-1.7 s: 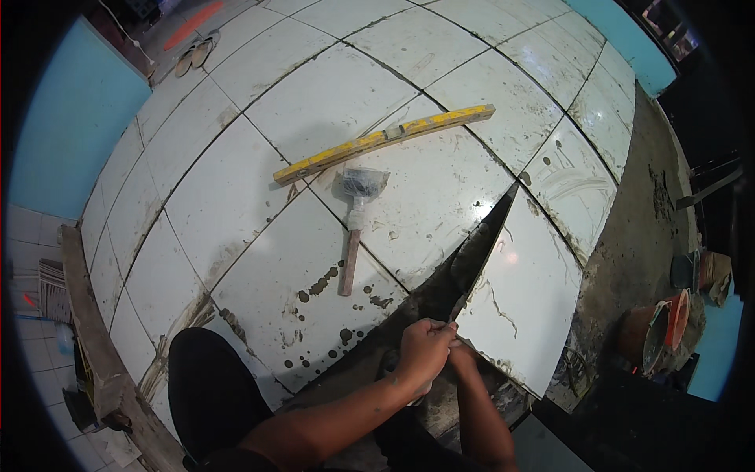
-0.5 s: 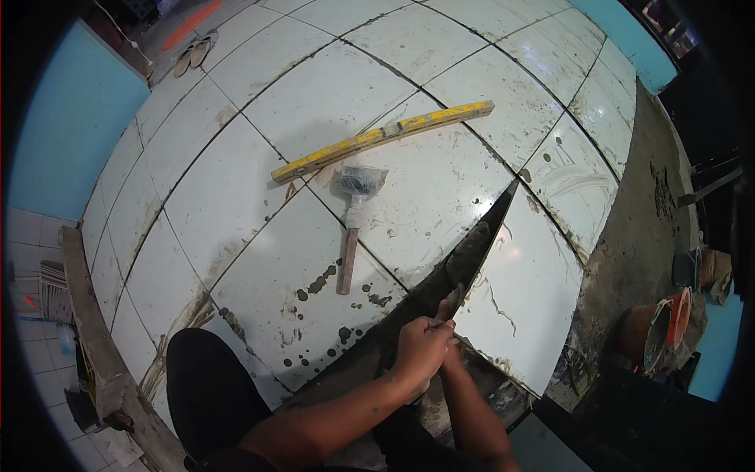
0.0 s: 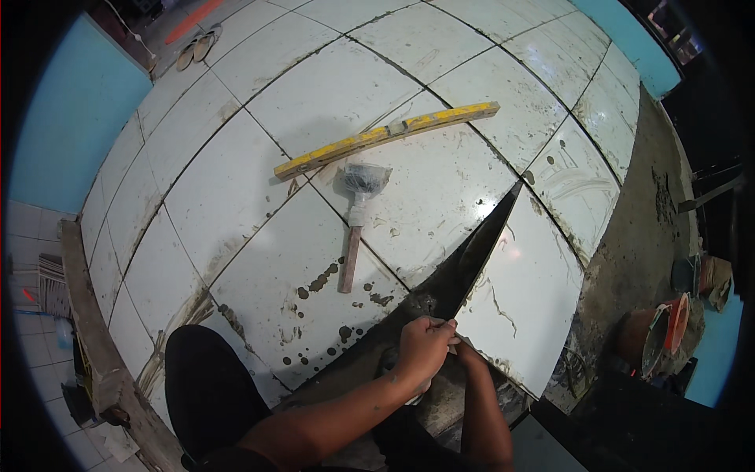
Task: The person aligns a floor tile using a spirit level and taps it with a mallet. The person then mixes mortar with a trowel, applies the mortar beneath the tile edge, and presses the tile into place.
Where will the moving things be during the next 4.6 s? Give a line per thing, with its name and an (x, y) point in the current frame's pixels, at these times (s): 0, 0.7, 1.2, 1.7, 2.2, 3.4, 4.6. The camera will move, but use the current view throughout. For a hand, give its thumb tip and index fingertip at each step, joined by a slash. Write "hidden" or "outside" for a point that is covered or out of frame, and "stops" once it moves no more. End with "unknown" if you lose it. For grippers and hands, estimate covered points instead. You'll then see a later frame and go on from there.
white floor tile: (526, 289) (524, 291) (523, 289) (525, 290) (523, 287) (512, 273) (521, 282)
metal trowel with wooden handle: hidden (433, 307) (431, 306) (428, 305) (425, 305) (499, 375) (557, 326)
left hand: (454, 318)/(453, 328) (452, 319)/(450, 326) (450, 319)/(449, 327) (449, 318)/(447, 324) (445, 313)/(444, 321) (412, 295)/(413, 297) (494, 226)/(496, 192)
right hand: (446, 329)/(443, 329) (428, 340)/(432, 329) (427, 375)/(435, 357) (435, 332)/(433, 328) (410, 343)/(415, 334) (506, 428)/(507, 400) (538, 329)/(553, 334)

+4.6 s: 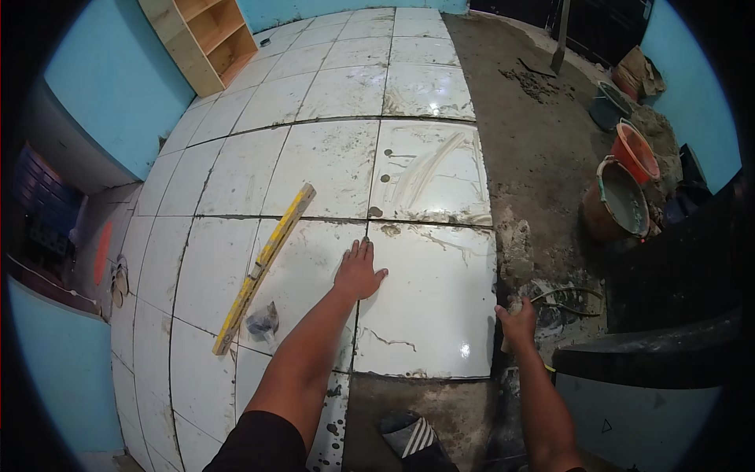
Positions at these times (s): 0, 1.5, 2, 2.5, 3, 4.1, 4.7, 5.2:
metal trowel with wooden handle: (516, 288) (508, 259) (564, 267) (535, 207) (542, 204) (514, 232) (572, 263) (517, 198)
left hand: (385, 270)/(367, 243) (392, 264)/(375, 228) (408, 304)/(378, 263) unknown
right hand: (497, 308)/(520, 296) (487, 289)/(514, 277) (546, 280)/(557, 278) (508, 223)/(517, 220) (514, 217)/(528, 214) (532, 257)/(527, 242) (563, 275)/(573, 262) (503, 222)/(518, 213)

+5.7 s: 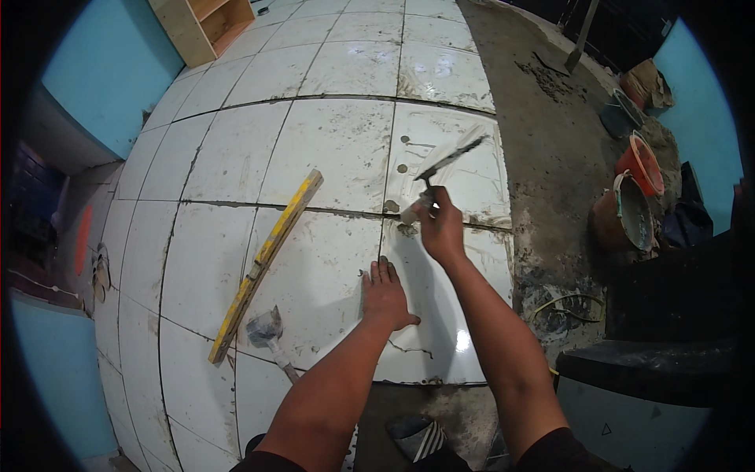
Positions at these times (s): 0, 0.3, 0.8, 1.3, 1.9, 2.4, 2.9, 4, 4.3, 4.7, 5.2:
metal trowel with wooden handle: (431, 175) (405, 180) (544, 212) (549, 249) (537, 348) (473, 368) (461, 318) (425, 198) (510, 261) (552, 339) (540, 363)
right hand: (420, 205)/(430, 195) (399, 210)/(409, 200) (519, 228)/(531, 223) (518, 267)/(531, 261) (500, 354)/(510, 342) (451, 367)/(462, 352) (432, 321)/(441, 312) (416, 220)/(427, 213) (484, 286)/(494, 278) (541, 348)/(547, 346) (522, 378)/(528, 376)

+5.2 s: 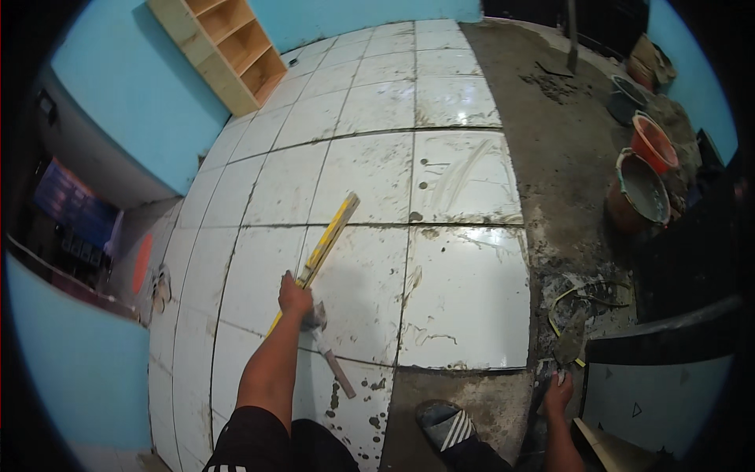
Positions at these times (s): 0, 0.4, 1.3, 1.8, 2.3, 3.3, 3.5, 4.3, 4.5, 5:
metal trowel with wooden handle: (567, 350) (565, 353) (569, 343) (545, 341) stops
yellow spirit level: (313, 265) (336, 255) (385, 273) (385, 273) (385, 279) (397, 280) stops
plastic-wrapped mallet: (323, 342) (323, 342) (323, 342) (321, 340) (321, 340) (325, 342) (342, 350) (446, 356) (461, 326) (444, 231)
left hand: (306, 288)/(291, 277) (325, 269)/(324, 260) (349, 330)/(339, 313) (341, 354)/(325, 348) (347, 363)/(327, 357) (350, 357)/(342, 360) (368, 361)/(369, 362) (452, 390)/(448, 382) (421, 370)/(409, 348) (419, 372)/(415, 345)
right hand: (555, 372)/(561, 371) (556, 378)/(565, 373) (564, 369)/(574, 367) (525, 349)/(534, 334) (457, 290)/(450, 278) (461, 337)/(462, 314) (422, 387)/(424, 368) (450, 399)/(452, 376) (473, 355)/(474, 342) (469, 251)/(471, 243)

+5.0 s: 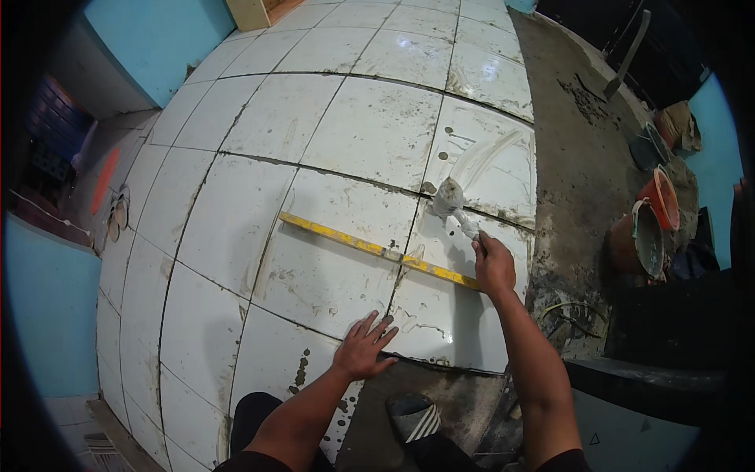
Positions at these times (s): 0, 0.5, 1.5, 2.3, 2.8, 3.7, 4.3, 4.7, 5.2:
plastic-wrapped mallet: (461, 217) (453, 215) (439, 205) (470, 212) (553, 275) (544, 261) (494, 347) (494, 350) (520, 344)
right hand: (477, 243)/(479, 235) (471, 236)/(472, 233) (464, 224)/(467, 224) (487, 242)/(489, 233) (547, 292)/(543, 291) (541, 278)/(536, 282) (500, 371)/(506, 355) (498, 374)/(505, 358) (513, 368)/(519, 357)

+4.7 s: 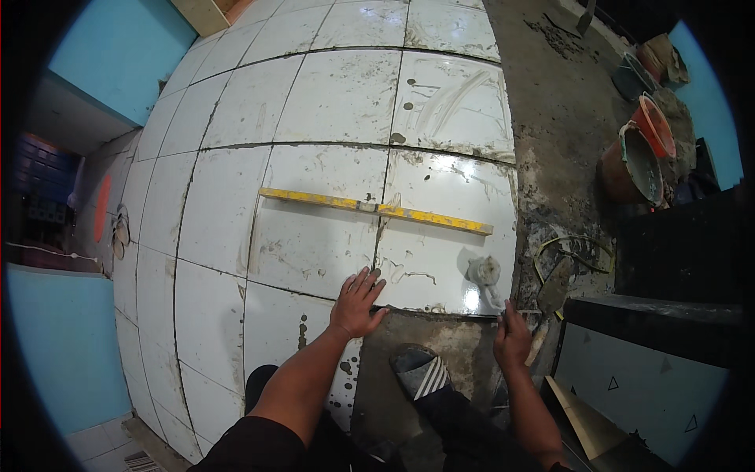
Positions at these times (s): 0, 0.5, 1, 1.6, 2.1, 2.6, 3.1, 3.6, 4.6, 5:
metal trowel with wooden handle: (551, 300) (551, 300) (551, 300) (559, 299) (565, 299) (562, 328) (515, 332) (459, 375) (468, 342) (420, 373)
plastic-wrapped mallet: (492, 293) (518, 283) (560, 236) (555, 219) stops
left hand: (385, 309)/(382, 282) (386, 309)/(383, 281) (386, 311)/(383, 283) (380, 312)/(376, 284) (379, 310)/(375, 280) (382, 310)/(372, 274) (380, 303)/(372, 272) (376, 289)/(370, 263) (377, 271)/(372, 255) (299, 275)/(292, 264)
right hand: (502, 318)/(506, 301) (516, 311)/(521, 300) (551, 257)/(550, 256) (554, 262)/(562, 257) (526, 335)/(541, 333) (510, 351)/(522, 346) (498, 346)/(507, 335) (496, 358)/(496, 351) (475, 346)/(474, 331) (473, 338)/(474, 330)

